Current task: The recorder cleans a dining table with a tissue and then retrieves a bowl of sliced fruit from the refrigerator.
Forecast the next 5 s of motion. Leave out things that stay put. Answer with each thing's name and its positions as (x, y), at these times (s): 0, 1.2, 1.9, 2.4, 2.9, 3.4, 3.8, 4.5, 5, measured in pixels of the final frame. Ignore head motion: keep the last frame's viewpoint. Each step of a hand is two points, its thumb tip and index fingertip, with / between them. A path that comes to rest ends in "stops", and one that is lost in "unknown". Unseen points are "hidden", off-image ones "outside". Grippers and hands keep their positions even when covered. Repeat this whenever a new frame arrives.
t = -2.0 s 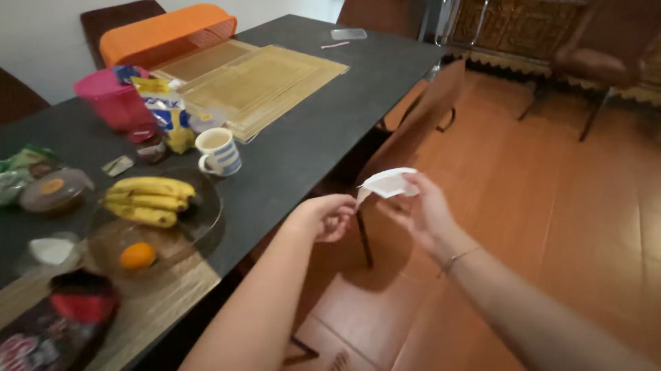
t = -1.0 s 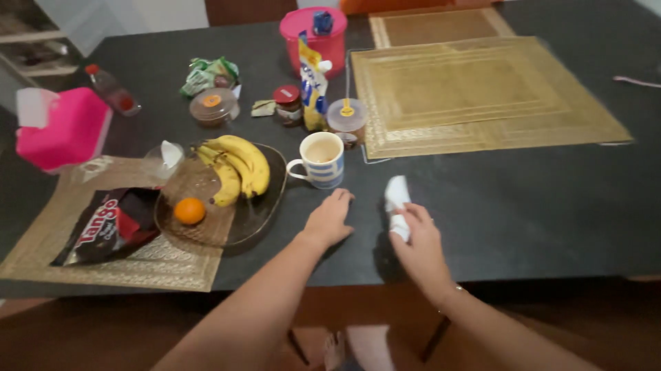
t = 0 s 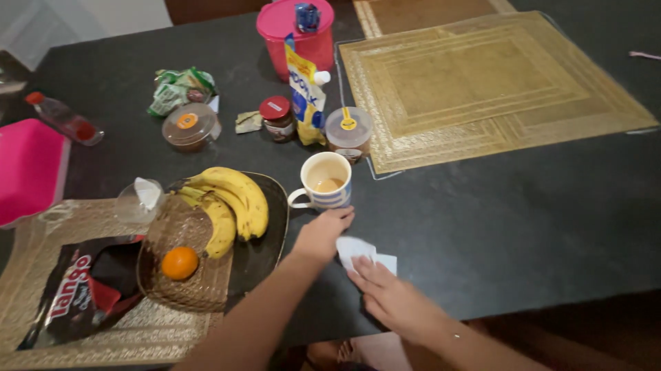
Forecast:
white tissue: (365, 258) (405, 202) (393, 249) (350, 298) (420, 251) (438, 200) (558, 165) (599, 177) (508, 189)
blue and white striped mug: (326, 182) (326, 174) (317, 169) stops
left hand: (336, 234)/(353, 214) (342, 194)/(294, 144) (341, 246)/(363, 207) (344, 252)/(365, 203) (341, 251)/(364, 200) (379, 214)/(386, 201) (404, 211)/(420, 154) (452, 181)/(475, 159) (444, 188)/(463, 156)
right hand: (370, 298)/(353, 273) (420, 240)/(397, 209) (408, 263)/(394, 253) (386, 306)/(373, 287) (423, 262)/(416, 264) (447, 219)/(428, 198) (562, 194)/(548, 163) (605, 192)/(596, 180) (502, 208)/(502, 196)

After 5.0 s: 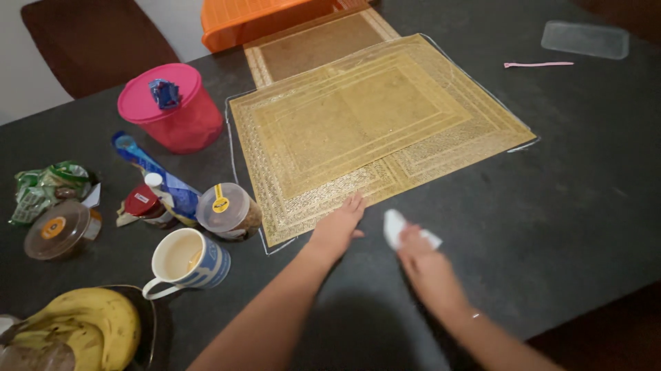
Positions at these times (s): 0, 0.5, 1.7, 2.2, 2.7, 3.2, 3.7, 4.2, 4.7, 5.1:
white tissue: (405, 232) (339, 288) (358, 261) (256, 344) (289, 282) (462, 269) (464, 320) (536, 272) (550, 279) (456, 275)
left hand: (353, 234)/(363, 199) (324, 252)/(343, 212) (272, 264)/(282, 246) (232, 306)/(242, 288) (230, 316)/(244, 299) (344, 267)/(353, 256) (391, 281)/(380, 275) (380, 300)/(383, 280) (371, 302)/(345, 263) (361, 306)/(340, 249)
right hand: (402, 253)/(402, 239) (361, 307)/(336, 295) (364, 258)/(362, 262) (263, 368)/(260, 355) (311, 285)/(286, 269) (468, 262)/(457, 272) (475, 318)/(467, 309) (553, 273)/(553, 280) (556, 288)/(544, 286) (471, 285)/(458, 278)

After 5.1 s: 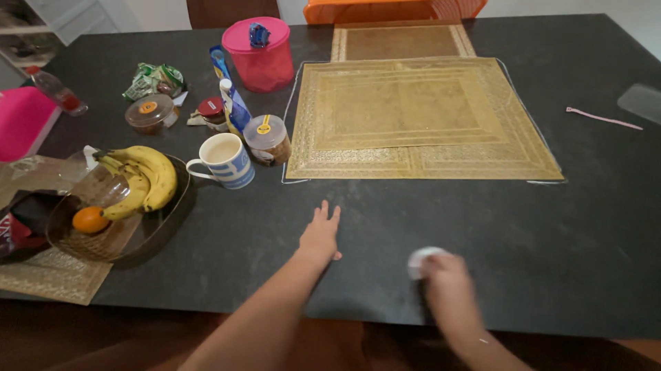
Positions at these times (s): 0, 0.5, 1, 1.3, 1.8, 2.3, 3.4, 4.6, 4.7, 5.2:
white tissue: (424, 262) (479, 200) (433, 204) (565, 188) (519, 252) outside (544, 253) (433, 284) (447, 290) outside
left hand: (336, 258)/(338, 205) (332, 247)/(332, 209) (422, 230)/(421, 210) (435, 238)/(431, 200) (435, 245)/(428, 200) (455, 241)/(457, 222) (373, 237)/(368, 242) (386, 234)/(390, 226) (413, 238)/(415, 229) (523, 266)/(503, 230)
right hand: (433, 275)/(425, 266) (487, 208)/(484, 206) (439, 225)/(429, 219) (581, 193)/(576, 197) (521, 259)/(520, 257) outside (546, 271)/(541, 262) (437, 293)/(433, 290) (457, 294)/(454, 292) outside

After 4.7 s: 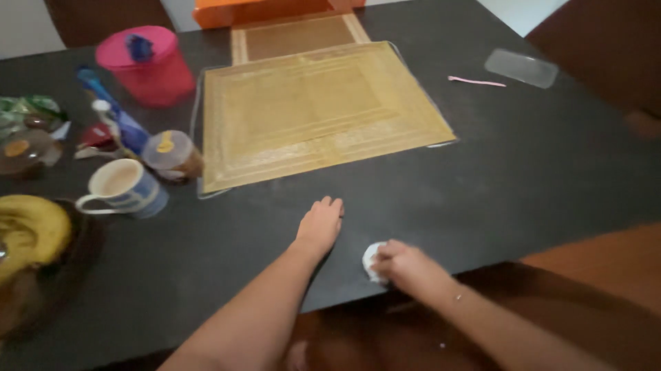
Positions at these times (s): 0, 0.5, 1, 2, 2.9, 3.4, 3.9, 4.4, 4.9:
white tissue: (375, 261) (603, 201) (522, 202) (523, 130) (545, 125) (495, 151) (509, 127) (565, 207) (610, 174)
left hand: (340, 221)/(339, 212) (439, 222)/(417, 194) (438, 224)/(428, 194) (511, 170)/(500, 164) (516, 144)/(515, 122) (483, 166)/(482, 140) (476, 170)/(467, 165) (472, 177)/(465, 182) (526, 165)/(522, 164)
right hand: (384, 262)/(382, 261) (606, 207)/(600, 207) (530, 212)/(518, 208) (532, 129)/(524, 130) (556, 124)/(544, 123) (503, 147)/(498, 147) (516, 123)/(510, 126) (573, 213)/(561, 209) (616, 179)/(613, 175)

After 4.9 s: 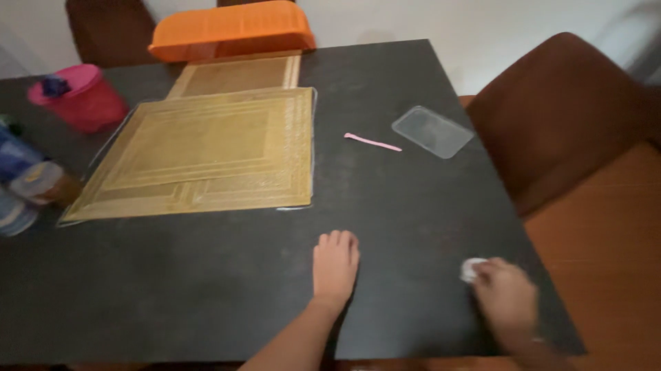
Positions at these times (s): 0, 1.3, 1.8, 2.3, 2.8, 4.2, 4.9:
white tissue: (473, 270) (411, 291) outside hidden hidden hidden hidden
left hand: (351, 245)/(349, 243) (353, 270)/(350, 255) (562, 340)/(585, 341) unknown
right hand: (477, 278)/(478, 271) (425, 300)/(410, 291) outside unknown

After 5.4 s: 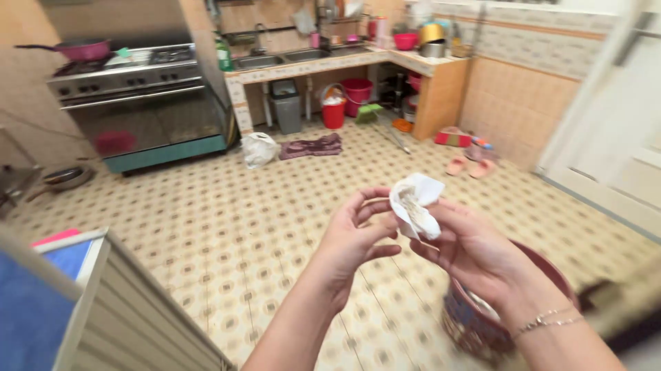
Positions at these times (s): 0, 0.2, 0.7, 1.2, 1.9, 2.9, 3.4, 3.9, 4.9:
white tissue: (415, 204) (371, 142) (330, 84) (311, 65) (269, 75) (263, 142) hidden hidden hidden
left hand: (396, 213)/(392, 199) (360, 142)/(359, 138) (325, 81)/(325, 80) (306, 61)/(308, 62) (270, 82)/(272, 83) (267, 149)/(269, 149) (259, 130)/(261, 130) (244, 97)/(244, 98) (254, 107)/(250, 109)
right hand: (426, 206)/(412, 201) (381, 142)/(369, 144) (337, 82)/(329, 87) (316, 66)/(313, 67) (273, 73)/(272, 75) (266, 139)/(264, 140) (263, 119)/(260, 121) (247, 89)/(245, 92) (251, 98)/(250, 103)

